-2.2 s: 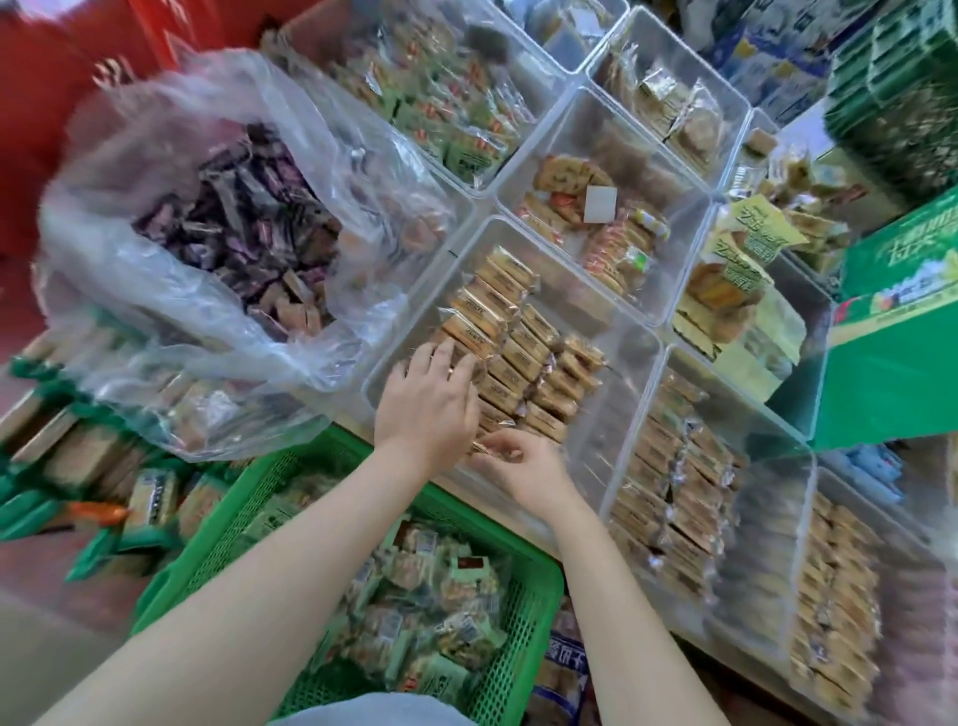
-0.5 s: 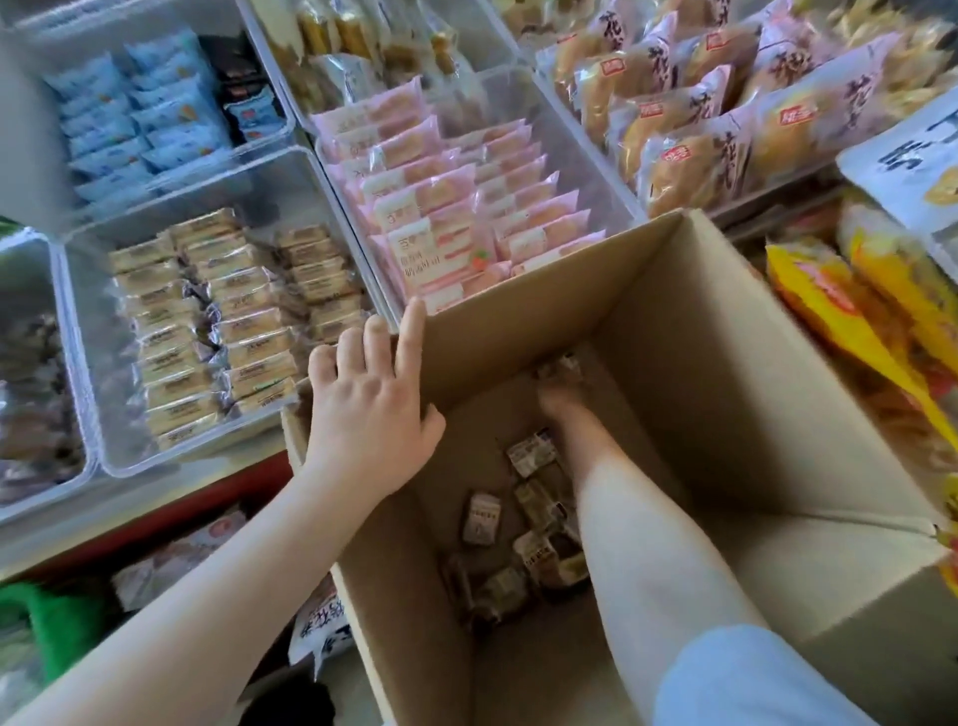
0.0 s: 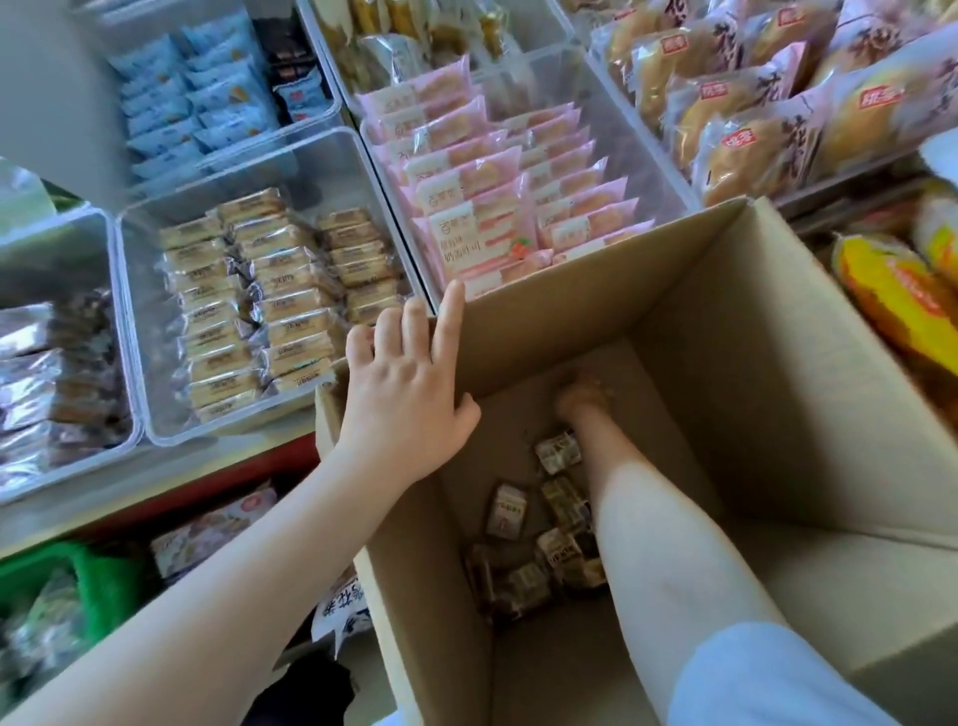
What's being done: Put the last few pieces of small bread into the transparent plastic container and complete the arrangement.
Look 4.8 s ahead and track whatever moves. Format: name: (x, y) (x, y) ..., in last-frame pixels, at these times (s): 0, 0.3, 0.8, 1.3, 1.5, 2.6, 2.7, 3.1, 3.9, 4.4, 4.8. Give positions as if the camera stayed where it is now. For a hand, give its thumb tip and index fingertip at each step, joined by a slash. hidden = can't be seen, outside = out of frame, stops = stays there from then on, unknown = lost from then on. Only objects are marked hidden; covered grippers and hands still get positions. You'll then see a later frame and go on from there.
open cardboard box: (644, 486) (624, 539) (76, 542) (76, 542) (76, 542) (76, 542) (551, 549) (642, 497) (638, 441) stops
small tan bread packet: (587, 389) (511, 418) (71, 474) outside outside hidden hidden hidden hidden outside outside
small tan bread packet: hidden hidden hidden hidden hidden hidden hidden (512, 465) (296, 432) outside outside
left hand: (464, 392)/(443, 286) (475, 375)/(456, 292) (19, 443)/(53, 417) outside outside (276, 453)/(267, 398) (378, 430)/(336, 371) (378, 427)/(357, 368) (285, 383)/(291, 346) outside outside
right hand: (565, 382)/(580, 375) (511, 391)/(487, 379) (37, 426)/(57, 432) outside outside (401, 385)/(370, 402) (519, 389)/(498, 394) (496, 464)/(510, 465) (361, 401)/(337, 382) outside outside

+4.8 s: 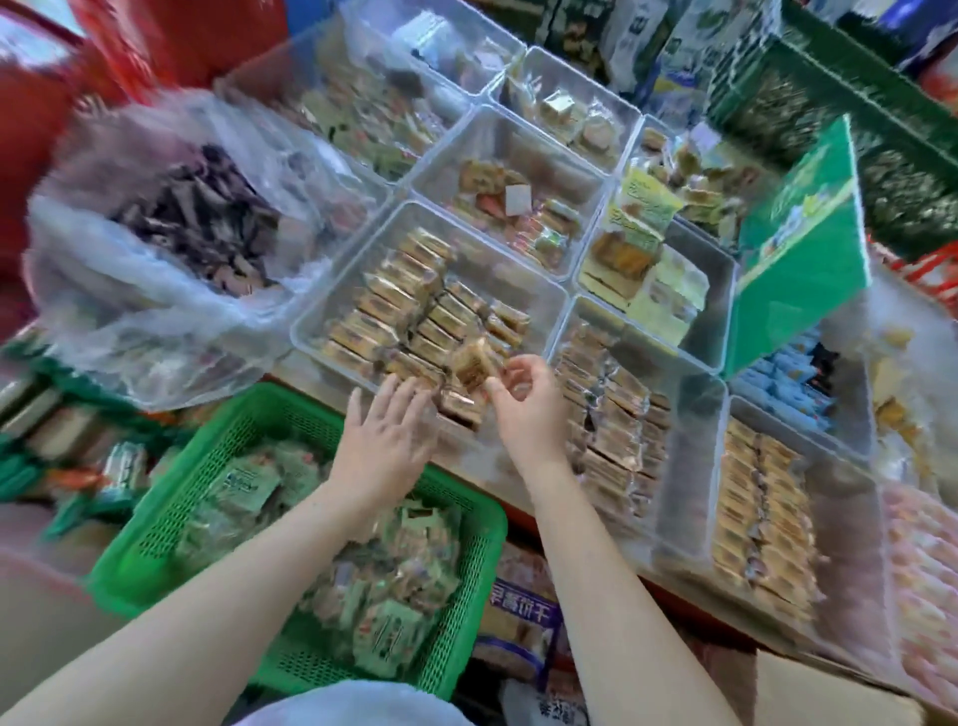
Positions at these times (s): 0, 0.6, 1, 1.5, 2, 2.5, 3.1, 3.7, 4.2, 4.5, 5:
open cardboard box: (853, 696) (853, 696) (853, 696) (853, 696) outside outside (831, 720) stops
small tan bread packet: (476, 364) (427, 356) hidden hidden hidden hidden hidden (430, 356) stops
small tan bread packet: hidden hidden hidden hidden outside outside (874, 669) (582, 451) (444, 346) (435, 343) hidden
left hand: (439, 424)/(424, 381) (428, 452)/(428, 377) (687, 536)/(658, 524) outside outside outside (955, 695)/(923, 675) (486, 427)/(466, 396) (450, 412)/(426, 378) (446, 409)/(424, 375) (787, 606)/(779, 601)
right hand: (492, 380)/(502, 371) (465, 387)/(445, 358) (766, 564)/(763, 568) outside outside outside outside (614, 477)/(623, 455) (448, 353)/(445, 336) (452, 364)/(443, 336) (937, 675)/(927, 670)

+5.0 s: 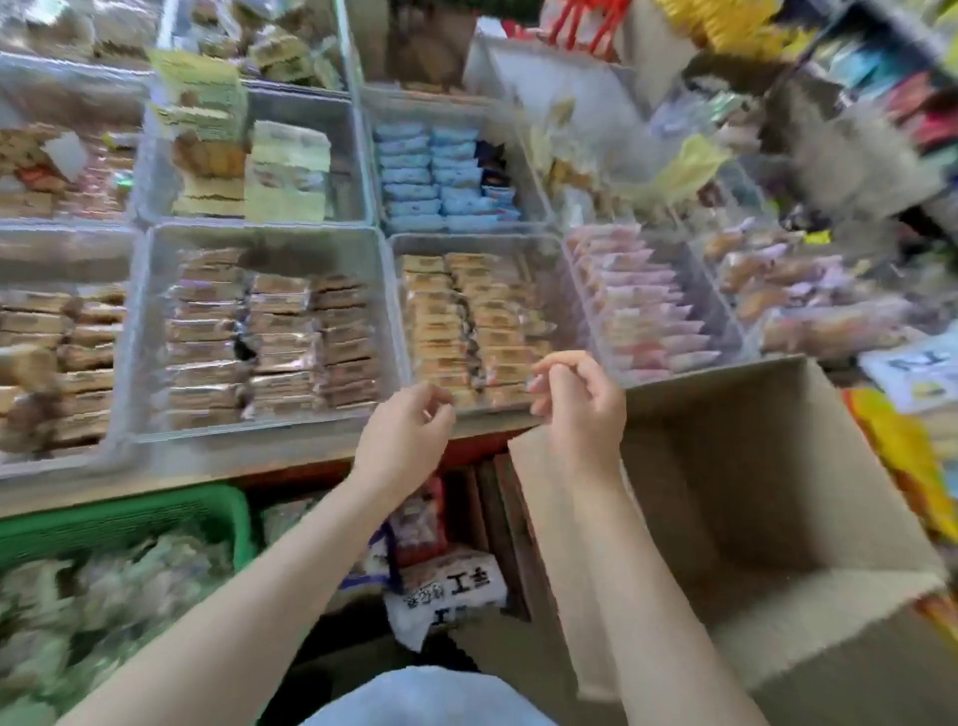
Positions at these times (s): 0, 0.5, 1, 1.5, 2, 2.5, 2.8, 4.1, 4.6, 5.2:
open cardboard box: (733, 524) (769, 509) (741, 522) (703, 503) (703, 503) (703, 503) (703, 503) (703, 503) (716, 517) (742, 516)
small brown bread packet: hidden hidden (577, 522) (676, 394) (394, 377) (281, 240) (275, 271) stops
left hand: (440, 400)/(445, 399) (606, 447)/(578, 396) (607, 446)/(586, 399) (655, 391)/(650, 366) (315, 345)/(323, 351) (255, 370)/(233, 343) (253, 366)/(225, 331) (234, 374)/(220, 344) (654, 449)/(579, 406) (610, 457)/(582, 405)
right hand: (546, 376)/(526, 379) (630, 482)/(627, 489) (566, 522)/(572, 514) (691, 384)/(663, 366) (408, 359)/(413, 365) (302, 249)/(303, 235) (291, 268)/(292, 267) (323, 320)/(314, 312) (693, 457)/(679, 463) (626, 530)/(619, 536)

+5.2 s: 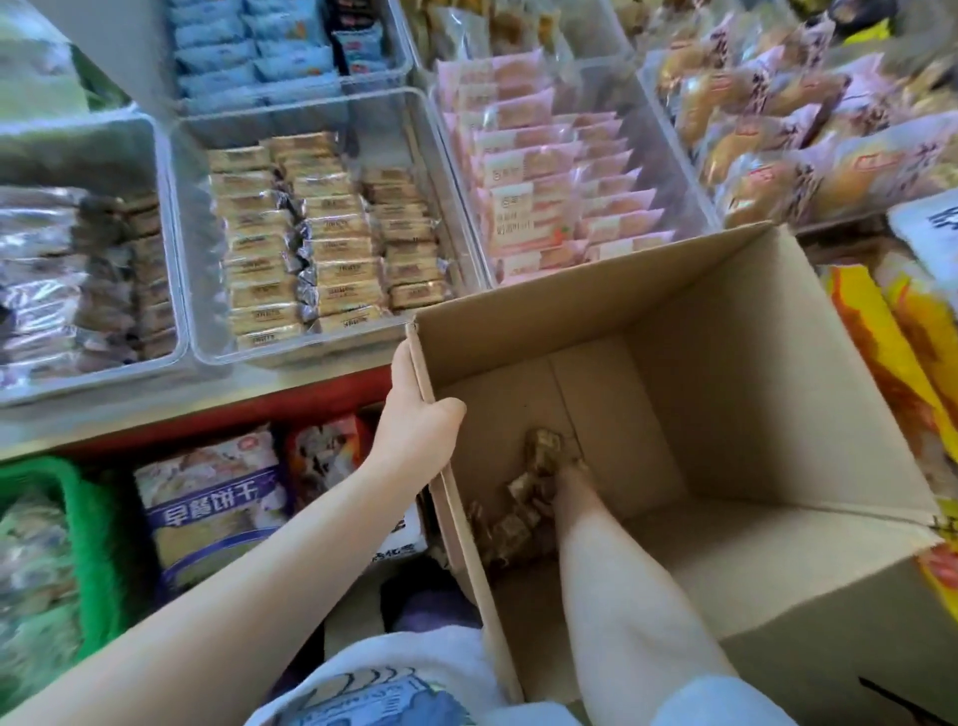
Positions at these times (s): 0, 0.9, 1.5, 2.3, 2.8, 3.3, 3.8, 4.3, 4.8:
open cardboard box: (651, 457) (501, 577) (501, 577) (501, 577) (501, 577) (501, 577) (571, 511) (676, 439) (655, 494)
small tan bread packet: (569, 473) (154, 330) outside outside outside outside stops
small tan bread packet: hidden hidden hidden hidden hidden hidden hidden (532, 390) (555, 350)
left hand: (449, 398)/(417, 330) (74, 298)/(83, 258) outside outside outside outside (447, 333)/(445, 284) (487, 331)/(476, 280) (491, 318)/(482, 288)
right hand: (549, 465)/(545, 470) (116, 290)/(134, 287) outside outside outside outside (590, 361)/(572, 376) (503, 417)/(509, 410) (576, 352)/(566, 317)

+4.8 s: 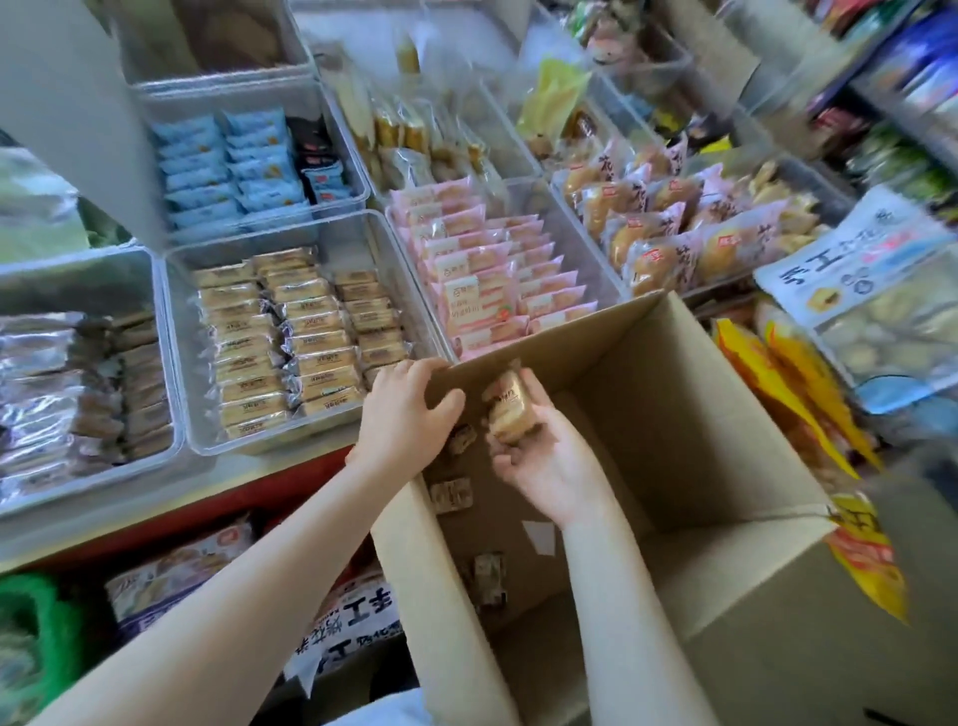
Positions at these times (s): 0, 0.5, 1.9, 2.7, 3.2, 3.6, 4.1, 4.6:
open cardboard box: (599, 509) (410, 538) (410, 538) (601, 485) (588, 462) (587, 508) (166, 621) (166, 621)
small tan bread packet: (509, 406) (160, 400) outside stops
small tan bread packet: (463, 439) (463, 439) (463, 439) (463, 439) (456, 450) (476, 425) outside outside
left hand: (455, 385)/(445, 362) (38, 386)/(61, 357) outside (413, 430)/(395, 381) (405, 431)/(405, 383) (426, 408)/(407, 385) outside outside
right hand: (527, 406)/(515, 378) (135, 395)/(109, 418) outside (520, 424)/(511, 436) (449, 442)/(449, 435) (501, 400)/(486, 405) outside outside

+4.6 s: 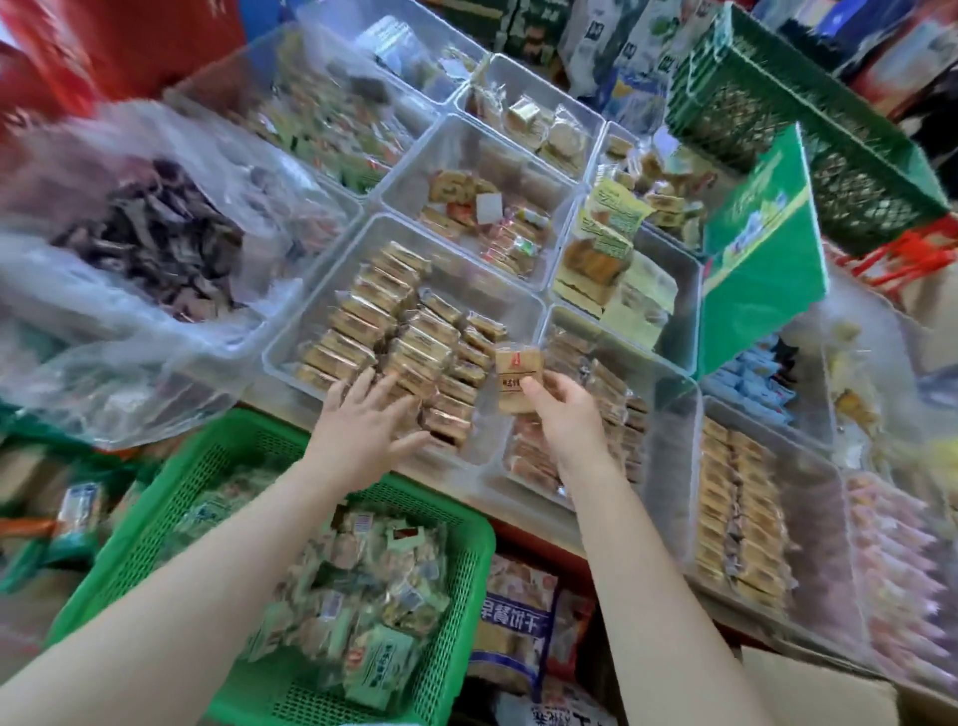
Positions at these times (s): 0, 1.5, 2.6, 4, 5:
open cardboard box: (838, 692) (838, 692) outside hidden hidden
small tan bread packet: (518, 379) hidden hidden (429, 322) (429, 322)
small tan bread packet: hidden hidden (801, 708) (438, 308) (449, 303)
left hand: (435, 426)/(420, 383) outside/(842, 684) outside/(836, 661) (422, 379)/(409, 342) (419, 376)/(408, 339)
right hand: (527, 381)/(526, 376) outside (823, 716)/(808, 714) (442, 308)/(448, 313) (479, 311)/(463, 294)

